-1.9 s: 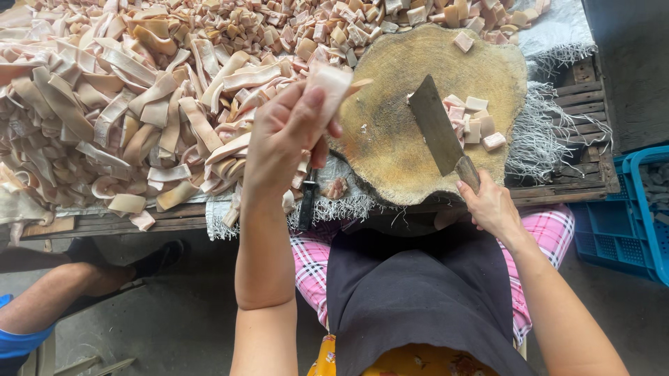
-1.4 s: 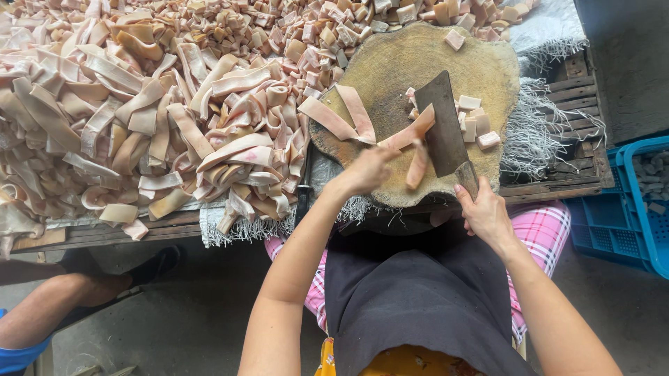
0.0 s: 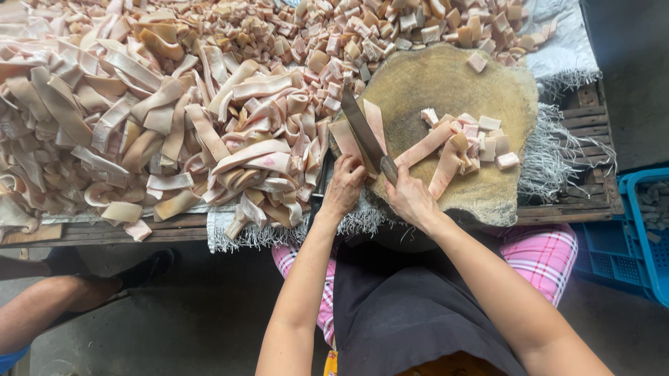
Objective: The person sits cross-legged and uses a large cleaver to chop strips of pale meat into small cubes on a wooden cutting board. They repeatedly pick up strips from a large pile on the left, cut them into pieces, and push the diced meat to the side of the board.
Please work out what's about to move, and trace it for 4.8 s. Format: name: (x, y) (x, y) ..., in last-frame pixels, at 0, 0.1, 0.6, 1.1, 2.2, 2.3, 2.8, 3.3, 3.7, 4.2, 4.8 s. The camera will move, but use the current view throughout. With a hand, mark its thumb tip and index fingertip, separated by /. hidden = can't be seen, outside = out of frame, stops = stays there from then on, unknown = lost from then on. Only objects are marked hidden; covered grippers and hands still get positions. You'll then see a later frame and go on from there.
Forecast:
large cleaver: (364, 133) (363, 134) (424, 157) (389, 137) (400, 147) (386, 151) (393, 106) (407, 133) (509, 141) (514, 146) (512, 148)
flat pink meat strip: (374, 123) (374, 123) (376, 125) (360, 146) (354, 143) stops
long pale meat strip: (422, 148) (422, 148) (422, 148) (422, 148) (393, 180) (390, 177) (382, 177) (358, 134) (378, 157) stops
curved tan meat strip: (446, 169) (446, 169) (446, 169) (446, 169) (446, 169) (446, 169) (446, 169) (446, 169) (435, 168) (436, 155) (421, 143)
left hand: (361, 178)/(363, 172) (357, 178)/(361, 173) (387, 141)/(366, 129) (370, 158)/(361, 156) (373, 186)/(368, 182) (372, 186)/(368, 178) (373, 190)/(369, 181) (345, 152)/(340, 139) (400, 153)/(404, 141) (452, 188)/(447, 163) (373, 147)/(385, 154)
right hand: (387, 180)/(401, 172) (385, 182)/(398, 173) (436, 218)/(441, 218) (402, 186)/(417, 182) (424, 213)/(435, 201) (415, 214)/(427, 201) (416, 183)/(428, 171) (426, 188)/(432, 184) (497, 206)/(512, 200) (500, 210)/(512, 213) (504, 211)/(512, 211)

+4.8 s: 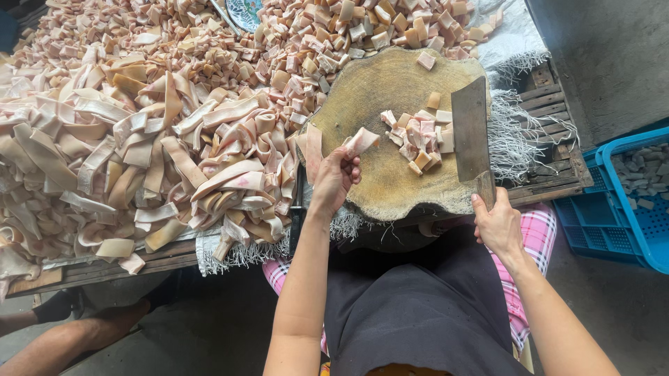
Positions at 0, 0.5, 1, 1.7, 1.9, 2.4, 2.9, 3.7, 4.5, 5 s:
large cleaver: (471, 134) (425, 138) (397, 153) (391, 130) (401, 148) (393, 153) (399, 92) (395, 122) (401, 117) (409, 165)
curved tan meat strip: (361, 142) (389, 187) (379, 186) (369, 182) (375, 177) (380, 181) (387, 166) (386, 174) (382, 174) hidden
left hand: (341, 150)/(353, 156) (372, 195)/(363, 193) (364, 195)/(360, 191) (355, 192)/(351, 186) (359, 185)/(357, 179) (369, 186)/(366, 183) (377, 173)/(373, 169) (376, 177)/(377, 175) (348, 168)/(341, 153) (344, 169)/(331, 167)
right hand: (473, 195)/(482, 195) (448, 206)/(458, 195) (424, 207)/(439, 199) (414, 177)/(428, 168) (430, 193)/(441, 189) (419, 203)/(434, 192) (424, 172)/(436, 165) (421, 185)/(432, 182) (426, 192)/(431, 182) (450, 207)/(462, 198)

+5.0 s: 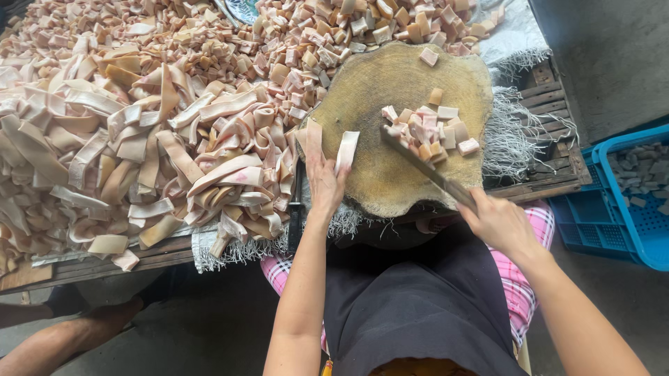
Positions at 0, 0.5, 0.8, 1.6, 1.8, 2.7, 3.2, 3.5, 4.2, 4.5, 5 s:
large cleaver: (418, 162) (418, 150) (407, 118) (405, 92) (392, 137) (406, 119) (403, 140) (394, 102) (490, 102) (458, 95) (410, 110)
long pale meat strip: (346, 153) (385, 172) (382, 171) (386, 169) (385, 170) (384, 169) (389, 169) (394, 168) hidden hidden hidden
small heap of meat cubes: (430, 131) (436, 120) (436, 120) (436, 120) (436, 120) (436, 120) (436, 120) (436, 120) (427, 120) (422, 102) (414, 79)
left hand: (350, 164)/(336, 163) (364, 180)/(363, 176) (358, 184)/(355, 178) (367, 180)/(365, 175) (370, 180)/(365, 177) (375, 173)/(373, 170) (383, 169)/(381, 165) (376, 167)/(373, 161) (428, 178)/(389, 145) (426, 136)/(396, 109) (328, 114)/(322, 96)
right hand: (460, 206)/(472, 196) (445, 202)/(458, 197) (436, 179)/(450, 174) (433, 162)/(447, 159) (418, 185)/(433, 179) (436, 171)/(450, 167) (432, 186)/(444, 181) (423, 180)/(437, 172) (484, 166)/(500, 167) (459, 153)/(475, 153) (445, 165)/(453, 157)

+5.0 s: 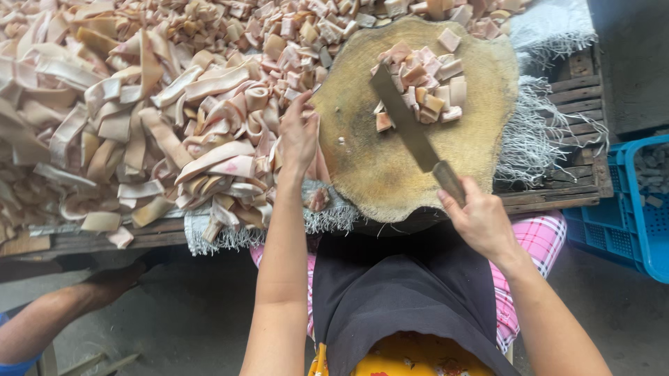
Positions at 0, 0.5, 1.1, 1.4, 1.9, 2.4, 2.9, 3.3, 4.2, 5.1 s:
large cleaver: (407, 122) (415, 150) (420, 160) (414, 156) (385, 167) (422, 92) (412, 115) (390, 161) (378, 125) (399, 165)
flat pink meat strip: (318, 157) (293, 150) (383, 203) (371, 201) (370, 202) (380, 193) (375, 192) (374, 198) (383, 185) hidden
left hand: (314, 117)/(307, 94) (297, 168)/(288, 156) (364, 195)/(361, 185) (345, 202)/(343, 195) (345, 204)/(343, 197) (361, 193)/(358, 191) (360, 188)/(358, 184) (363, 192)/(360, 189) (371, 183)/(371, 178) (318, 167)/(298, 162)
right hand: (441, 191)/(452, 179) (441, 219)/(455, 208) (448, 225)/(464, 221) (438, 216)/(454, 207) (417, 224)/(433, 214) (439, 201)/(455, 190) (440, 200)/(456, 193) (422, 219)/(435, 208) (409, 214)/(426, 205) (431, 221)/(446, 213)

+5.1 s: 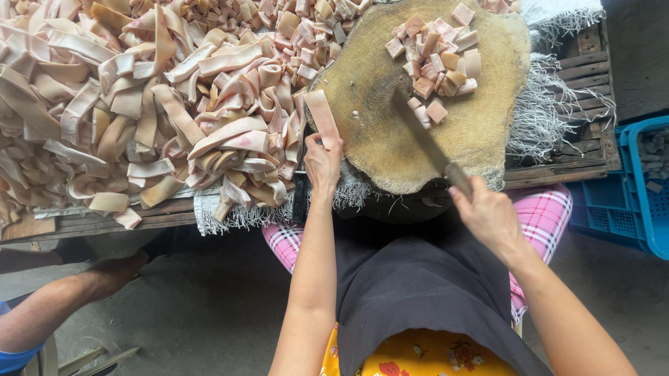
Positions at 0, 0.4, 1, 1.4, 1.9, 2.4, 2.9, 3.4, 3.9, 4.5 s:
large cleaver: (422, 136) (436, 125) (442, 120) (440, 118) (411, 97) (434, 64) (436, 77) (421, 103) (408, 121) (409, 108)
flat pink meat strip: (323, 118) (329, 114) (397, 151) (396, 151) (397, 148) (398, 149) (400, 152) (401, 153) (400, 156) (396, 156)
left hand: (338, 142)/(318, 137) (341, 128)/(328, 120) (382, 173)/(367, 163) (376, 165)/(369, 159) (371, 159)/(367, 155) (378, 155)/(375, 151) (383, 156)/(380, 153) (388, 156)/(387, 153) stops
right hand: (454, 190)/(468, 184) (457, 184)/(476, 182) (462, 180)/(481, 177) (463, 177)/(477, 173) (435, 173)/(453, 165) (452, 154)/(467, 148) (463, 159)/(477, 152) (452, 169)/(466, 163) (440, 177)/(453, 168) (440, 180)/(453, 169)

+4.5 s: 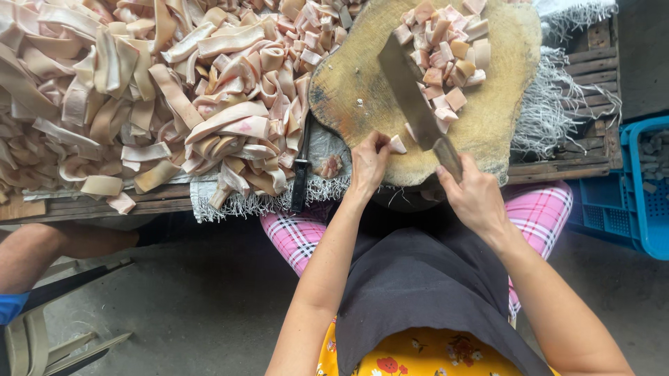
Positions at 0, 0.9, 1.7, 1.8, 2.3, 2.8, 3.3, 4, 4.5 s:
large cleaver: (411, 94) (429, 109) (430, 105) (430, 104) (431, 103) (433, 102) (430, 100) (437, 99) (427, 93)
flat pink meat strip: (396, 144) (401, 99) stops
bunch of pale meat strips: (232, 123) (232, 123) (235, 121) (240, 116) (280, 88) stops
thick white meat strip: hidden hidden hidden hidden hidden hidden hidden (283, 127) (388, 139)
left hand: (386, 145)/(387, 139) (291, 120)/(287, 109) (240, 143)/(217, 109) (246, 132)/(221, 107) (284, 91)/(274, 88) (229, 138)/(227, 121) (278, 120)/(255, 102) (265, 143)/(267, 146) (370, 149)/(363, 142)
right hand: (441, 169)/(454, 158) (451, 172)/(472, 168) (452, 167)/(472, 161) (452, 167)/(472, 160) (453, 164)/(474, 158) (454, 165)/(476, 158) (452, 164)/(472, 158) (457, 163)/(476, 157) (453, 160)/(466, 147)

